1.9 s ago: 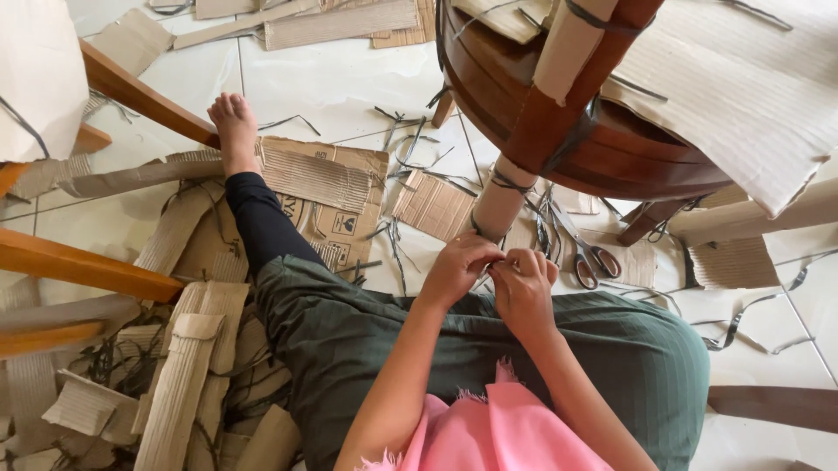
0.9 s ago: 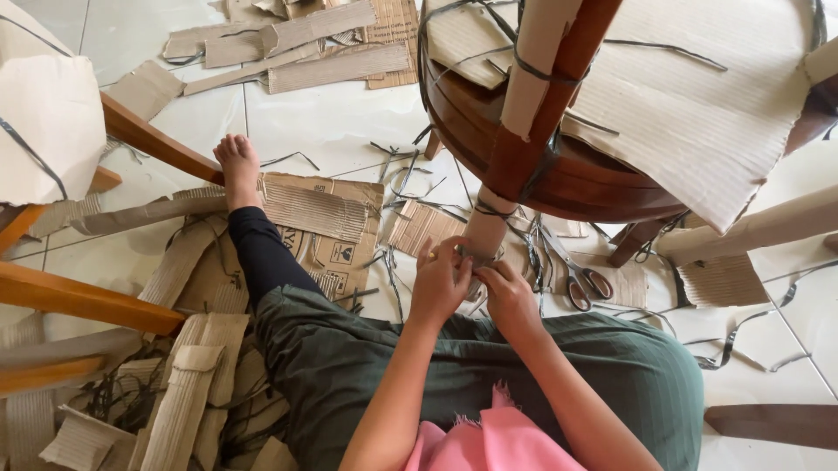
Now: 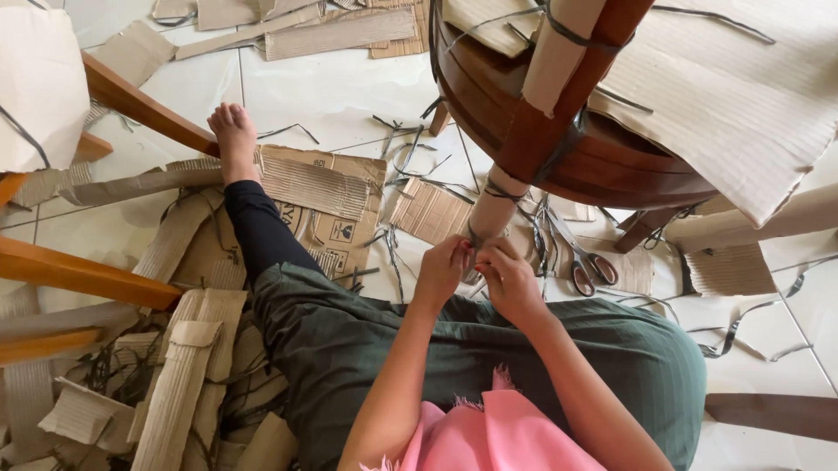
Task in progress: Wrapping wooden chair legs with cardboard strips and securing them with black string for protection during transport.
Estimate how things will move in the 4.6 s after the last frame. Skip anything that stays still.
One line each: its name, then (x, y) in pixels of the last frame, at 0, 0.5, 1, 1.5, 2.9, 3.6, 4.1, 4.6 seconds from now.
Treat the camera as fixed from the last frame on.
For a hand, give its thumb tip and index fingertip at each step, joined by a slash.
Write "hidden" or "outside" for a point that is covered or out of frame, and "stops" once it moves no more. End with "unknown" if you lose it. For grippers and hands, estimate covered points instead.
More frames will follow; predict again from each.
black string: (474, 243) (479, 237) (481, 232) (487, 230) (479, 229) (481, 231) (480, 233) (485, 244)
left hand: (464, 244)/(472, 256) (446, 226)/(460, 240) (466, 232)/(480, 251) (493, 246)/(499, 236) (483, 245)/(456, 214) (482, 241)/(454, 212) (479, 247)/(452, 225) (394, 248)/(382, 244)
right hand: (474, 261)/(475, 262) (515, 255)/(506, 259) (497, 245)/(491, 246) (495, 262)/(490, 266) (493, 239)/(487, 238) (491, 235)/(488, 233) (487, 246)/(487, 241) (499, 251)/(508, 235)

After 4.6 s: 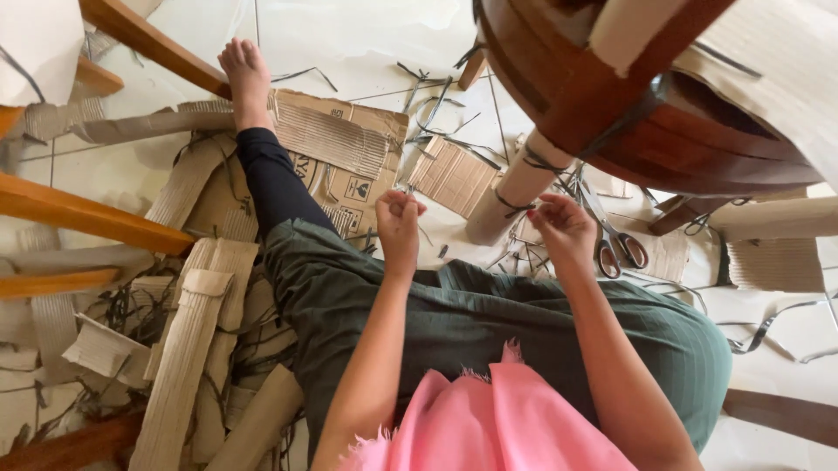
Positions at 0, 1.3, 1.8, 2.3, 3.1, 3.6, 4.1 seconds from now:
black string: hidden hidden hidden hidden hidden (569, 207) (524, 207)
left hand: (416, 202)/(402, 196) (480, 256)/(479, 256) (490, 260)/(493, 272) (500, 276)/(501, 290) (456, 266)/(462, 270) (453, 236)/(444, 221) (480, 201)/(493, 191)
right hand: (531, 214)/(543, 197) (482, 277)/(488, 278) (542, 262)/(533, 256) (590, 241)/(581, 263) (603, 261)/(598, 253) (575, 207)/(576, 205) (533, 197)/(540, 206)

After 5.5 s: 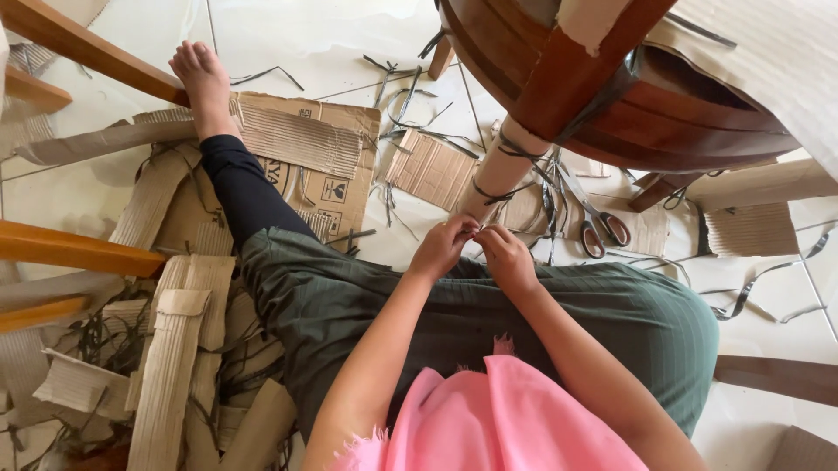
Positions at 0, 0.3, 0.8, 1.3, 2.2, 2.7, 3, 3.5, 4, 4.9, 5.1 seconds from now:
left hand: (475, 235)/(477, 224) (465, 226)/(466, 215) (465, 229)/(456, 229) (445, 235)/(458, 233) (485, 248)/(483, 233) (477, 234)/(488, 235) (473, 236)/(486, 239) (477, 231)/(475, 225) (483, 237)/(479, 227) (482, 242)/(475, 233) (484, 243)/(481, 237)
right hand: (476, 235)/(473, 236) (474, 234)/(470, 240) (473, 239)/(473, 237) (496, 227)/(489, 226) (491, 238)/(491, 233) (484, 234)/(496, 224) (495, 241)/(493, 234) (488, 238)/(492, 233) (489, 244)/(486, 236) (487, 234)/(494, 235) (484, 235)/(487, 233)

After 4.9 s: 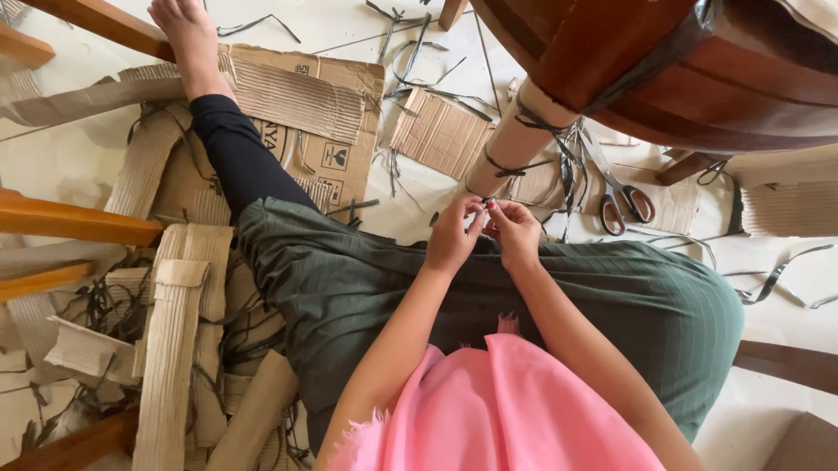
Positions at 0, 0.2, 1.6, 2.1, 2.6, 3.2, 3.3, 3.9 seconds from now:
black string: (484, 201) (483, 204) (480, 200) (487, 201) (476, 180) stops
left hand: (484, 211)/(478, 203) (486, 213)/(484, 206) (468, 200)/(470, 203) (459, 211)/(450, 203) (465, 258)/(471, 247) (399, 275)/(388, 260) (400, 273)/(388, 262) (399, 263)/(392, 266)
right hand: (491, 203)/(498, 204) (487, 204)/(491, 202) (497, 202)/(512, 195) (501, 230)/(503, 212) (493, 249)/(496, 240) (357, 228)/(353, 199) (355, 234)/(333, 194) (407, 205)/(410, 203)

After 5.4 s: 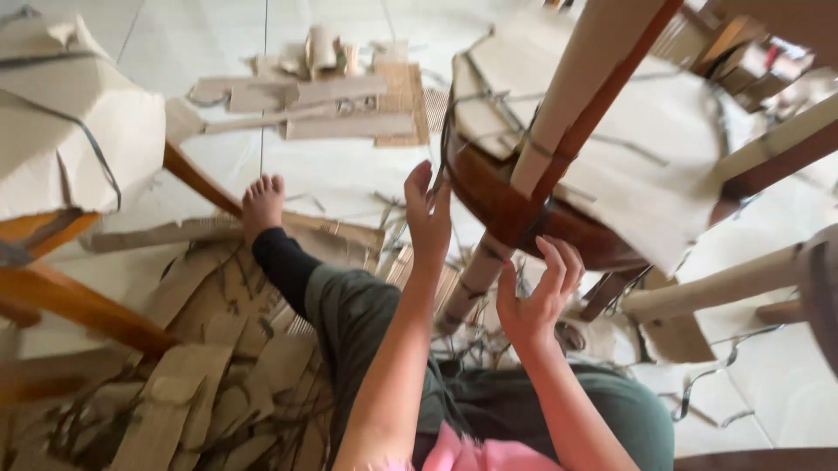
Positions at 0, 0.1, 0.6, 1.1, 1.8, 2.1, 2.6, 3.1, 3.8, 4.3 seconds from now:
dark wooden chair with cardboard wrapping: (583, 164) (583, 164) (591, 175) (582, 185) (562, 175) (552, 180) (546, 174) (544, 181) (561, 180) (517, 167)
left hand: (449, 186)/(425, 165) (447, 186)/(426, 167) (461, 199)/(436, 174) (447, 184)/(430, 165) (457, 191)/(433, 178) (458, 206)/(403, 180) (497, 221)/(435, 195) (445, 231)/(420, 215) (438, 220)/(428, 224) (423, 245)/(409, 247)
right hand: (507, 259)/(537, 237) (509, 249)/(545, 226) (517, 160)/(582, 147) (542, 204)/(595, 172) (558, 229)/(599, 211) (572, 236)/(611, 225) (614, 232)/(653, 213) (622, 245)/(715, 239) (555, 279)/(670, 244) (562, 263)/(665, 201)

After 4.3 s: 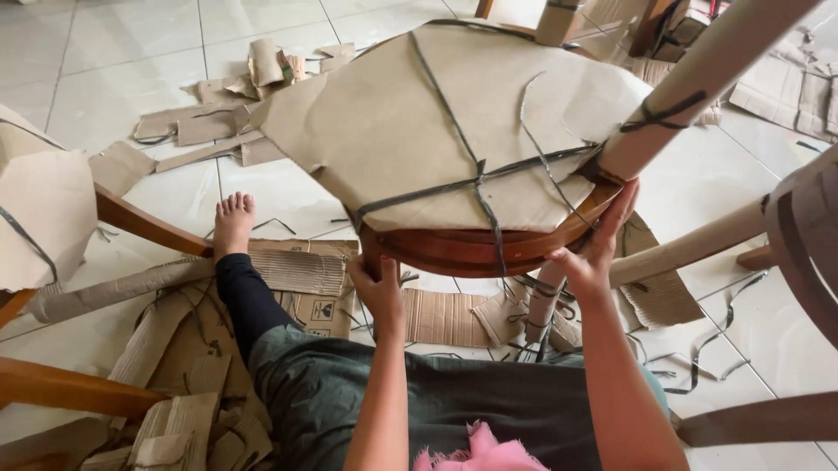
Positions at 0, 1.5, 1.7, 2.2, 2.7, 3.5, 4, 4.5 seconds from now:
dark wooden chair with cardboard wrapping: (478, 150) (427, 221) stops
orange-brown wooden chair with cardboard-covered seat: (33, 249) (33, 249) (33, 249) (33, 249) (33, 249) (33, 249) (94, 213) (98, 204)
left hand: (388, 254)/(374, 257) (415, 402)/(415, 401) (417, 427)/(410, 434) (414, 445)/(405, 443) (294, 308)/(292, 302) (242, 274)/(182, 247) (183, 232)/(125, 237) (180, 229)/(152, 230)
right hand: (532, 256)/(630, 176) (431, 388)/(425, 382) (424, 378)/(420, 368) (366, 359)/(358, 341) (326, 307)/(319, 289) (334, 262)/(332, 241) (329, 273)/(336, 273) (339, 290)/(343, 291)

